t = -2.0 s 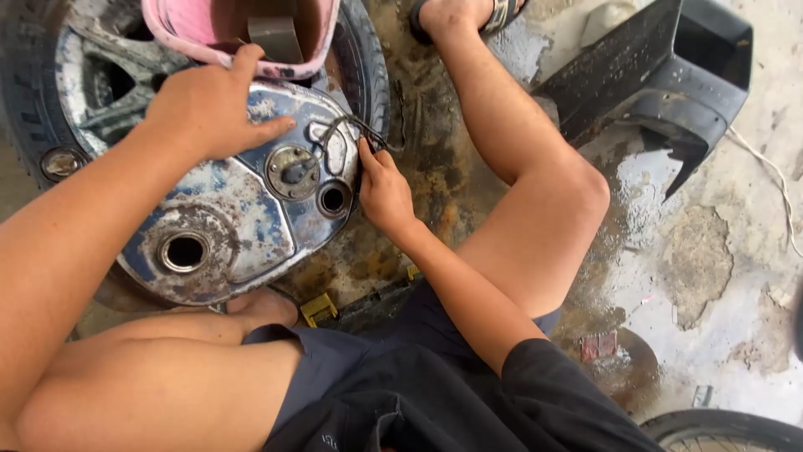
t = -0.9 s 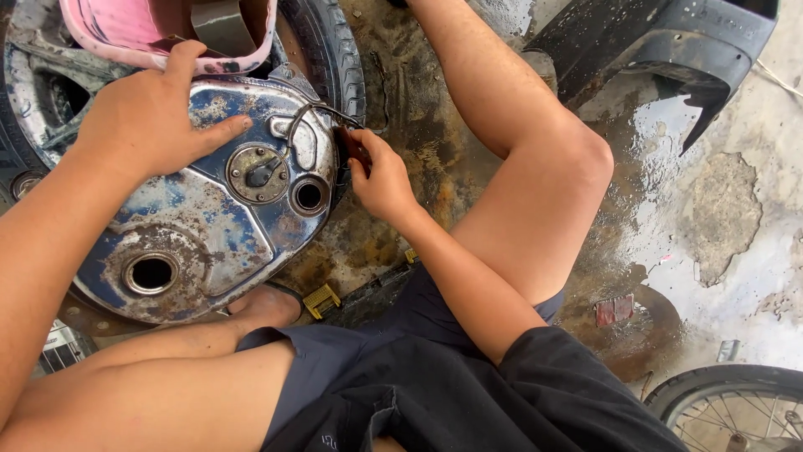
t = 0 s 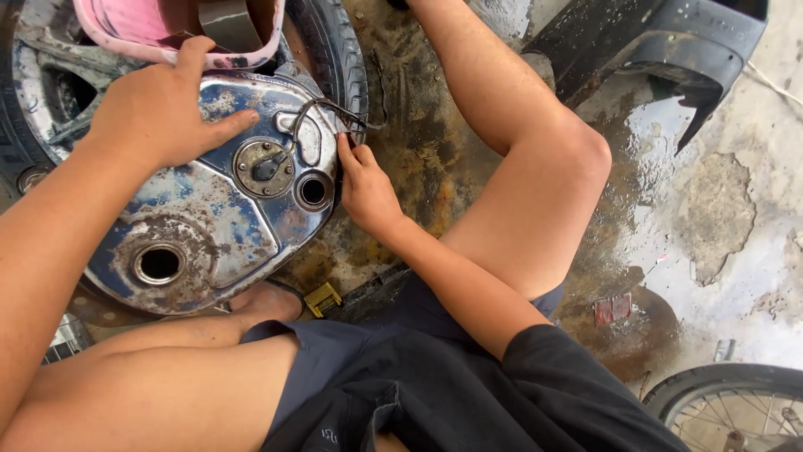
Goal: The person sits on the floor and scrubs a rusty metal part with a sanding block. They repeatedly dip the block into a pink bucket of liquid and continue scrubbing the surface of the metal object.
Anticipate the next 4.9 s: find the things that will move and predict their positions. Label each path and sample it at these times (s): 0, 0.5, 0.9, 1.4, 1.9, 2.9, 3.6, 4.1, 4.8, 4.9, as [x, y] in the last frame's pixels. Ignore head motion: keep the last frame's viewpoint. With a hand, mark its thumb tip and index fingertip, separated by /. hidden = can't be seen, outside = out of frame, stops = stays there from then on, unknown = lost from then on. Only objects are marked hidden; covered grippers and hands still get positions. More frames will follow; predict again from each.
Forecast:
folded reddish-brown sandpaper: [350, 141] [353, 131] [354, 134] [354, 140] [353, 136] [365, 158] [364, 151] [359, 145] [358, 142] [351, 136]
right hand: [343, 167]/[343, 134] [350, 160]/[342, 123] [358, 164]/[347, 126] [362, 184]/[350, 132] [357, 170]/[346, 127] [365, 151]/[361, 152] [353, 152]/[368, 147] [357, 165]/[349, 135] [359, 156]/[351, 136] [359, 143]/[347, 137]

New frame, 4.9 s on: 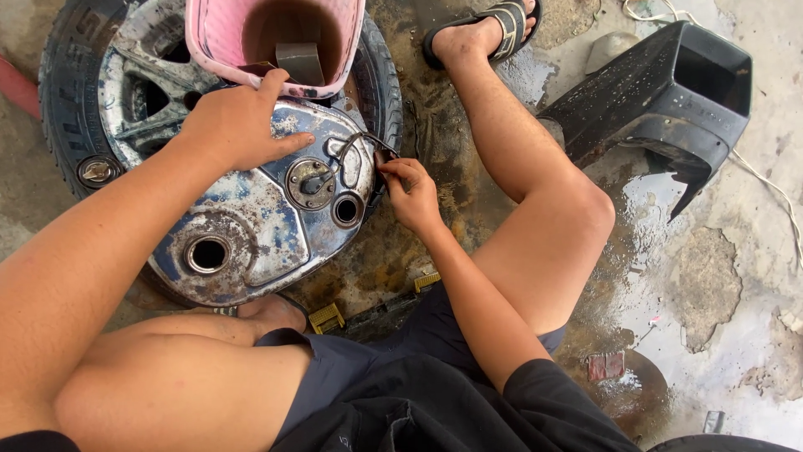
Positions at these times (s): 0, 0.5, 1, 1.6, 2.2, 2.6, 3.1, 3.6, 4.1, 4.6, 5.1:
folded reddish-brown sandpaper: [384, 168] [382, 178] [388, 194] [392, 174] [389, 171] [396, 170] [394, 169] [392, 173] [391, 184] [393, 170] [394, 170]
left hand: [311, 138]/[281, 72] [308, 138]/[280, 75] [309, 139]/[283, 72] [307, 142]/[281, 74] [309, 135]/[280, 72] [311, 144]/[285, 81] [310, 141]/[284, 74] [309, 135]/[282, 68] [318, 112]/[263, 81] [296, 60]/[293, 57] [311, 46]/[321, 27]
right hand: [390, 175]/[380, 169] [387, 163]/[386, 154] [390, 179]/[394, 175] [380, 167]/[394, 182] [381, 163]/[399, 185] [383, 163]/[410, 176] [380, 161]/[403, 177] [381, 161]/[398, 183] [383, 173]/[391, 195] [384, 159]/[393, 178] [383, 158]/[398, 172]

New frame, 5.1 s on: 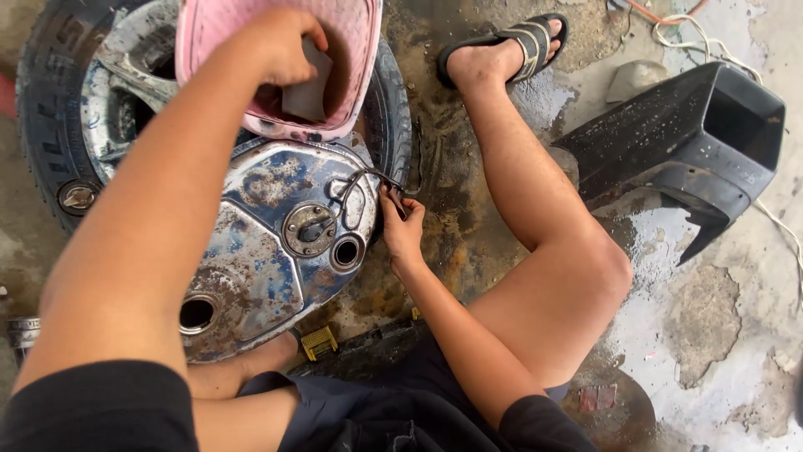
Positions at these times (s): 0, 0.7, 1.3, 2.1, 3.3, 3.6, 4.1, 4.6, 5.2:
folded reddish-brown sandpaper: [397, 203] [396, 204] [395, 208] [396, 209] [396, 225] [391, 232] [394, 224] [398, 219] [390, 234]
grey-green sandpaper sheet: [307, 85] [327, 70] [290, 107] [231, 166] [238, 151] stops
left hand: [314, 75]/[327, 52] [313, 83]/[332, 68] [312, 162]/[330, 167] [223, 158]/[223, 138] [229, 138]/[238, 103] [230, 140]/[238, 101] [228, 135]/[235, 100] [225, 142]/[232, 113] [229, 142]/[235, 102]
right hand: [385, 193]/[401, 204] [387, 194]/[398, 207] [384, 195]/[400, 213] [383, 201]/[413, 204] [387, 212]/[386, 233] [386, 221]/[386, 244] [387, 214]/[389, 214] [393, 205]/[378, 209] [384, 217]/[386, 259]

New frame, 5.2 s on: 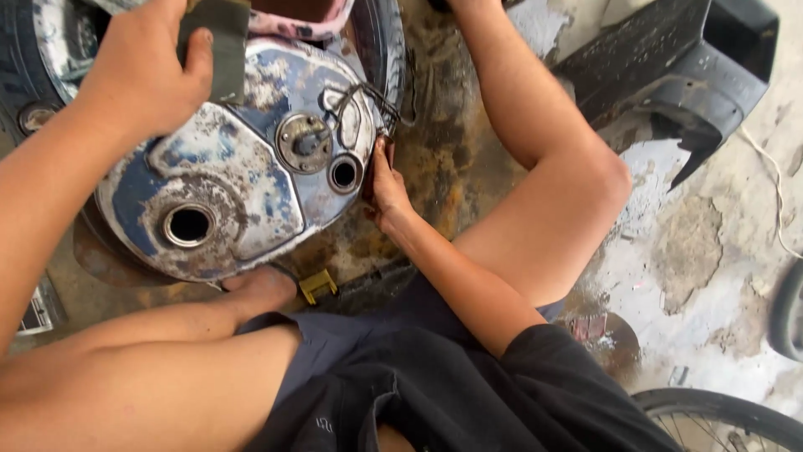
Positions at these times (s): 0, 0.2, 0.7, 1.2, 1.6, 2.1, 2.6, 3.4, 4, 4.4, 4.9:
folded reddish-brown sandpaper: [388, 156] [398, 156] [442, 136] hidden hidden hidden hidden [390, 135] [381, 138] [384, 128] [383, 131]
grey-green sandpaper sheet: [218, 49] [217, 52] [210, 32] [254, 19] [241, 20] [245, 20] [249, 22] [256, 35] [259, 40] [262, 39] [267, 32]
left hand: [207, 32]/outside [207, 33]/[212, 4] [203, 19]/outside [246, 4]/outside [236, 7]/outside [239, 8]/outside [242, 8]/outside [249, 24]/outside [249, 28]/[239, 24] [249, 26]/[226, 38] [257, 22]/outside
right hand: [380, 138]/[385, 183] [416, 112]/[403, 137] [441, 128]/[441, 115] [398, 187]/[382, 123] [406, 164]/[368, 113] [403, 193]/[371, 138] [434, 203]/[381, 154] [383, 139]/[387, 143] [380, 146]/[389, 149] [380, 126]/[388, 143] [379, 126]/[387, 142]

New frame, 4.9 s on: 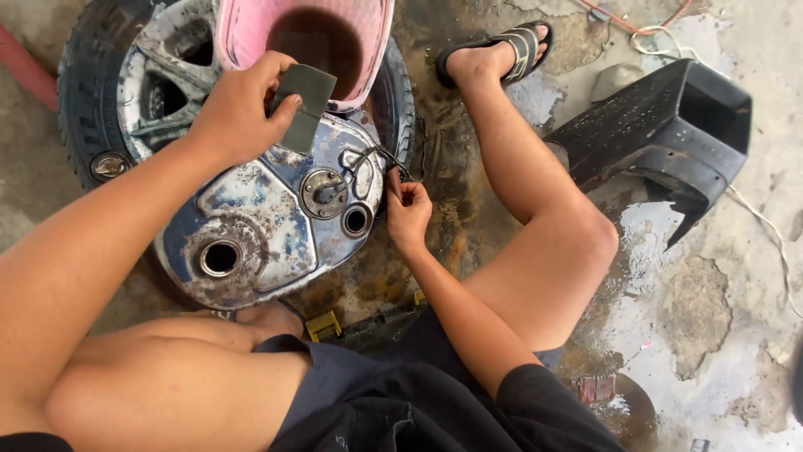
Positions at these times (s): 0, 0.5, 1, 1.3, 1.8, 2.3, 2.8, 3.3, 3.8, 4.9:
folded reddish-brown sandpaper: [394, 186] [395, 188] [394, 196] [395, 196] [397, 190] [399, 179] [397, 190] [398, 190] [397, 183] [396, 167]
left hand: [295, 99]/[296, 73] [300, 99]/[301, 78] [300, 102]/[301, 83] [303, 100]/[302, 79] [300, 96]/[302, 74] [301, 100]/[302, 80] [302, 102]/[304, 82] [304, 97]/[305, 74] [301, 98]/[294, 90] [298, 102]/[276, 108]

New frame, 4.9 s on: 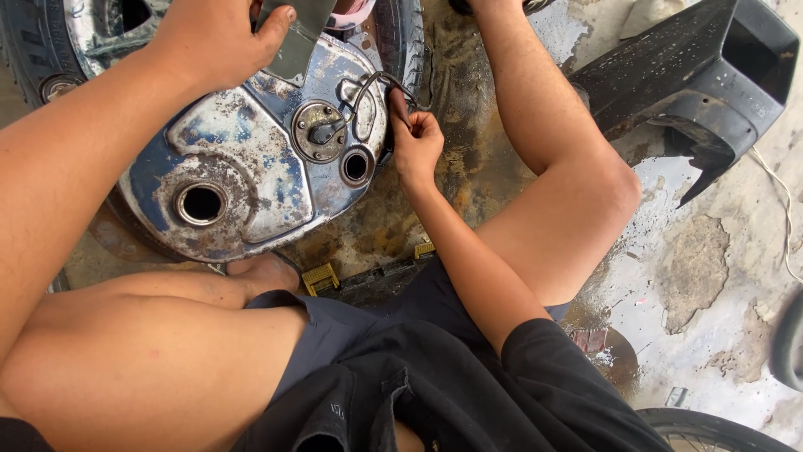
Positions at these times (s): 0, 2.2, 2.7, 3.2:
folded reddish-brown sandpaper: [399, 108] [398, 138] [398, 142] [400, 96]
right hand: [395, 113]/[407, 127] [395, 138]/[399, 155] [391, 140]/[397, 158] [397, 102]/[405, 117]

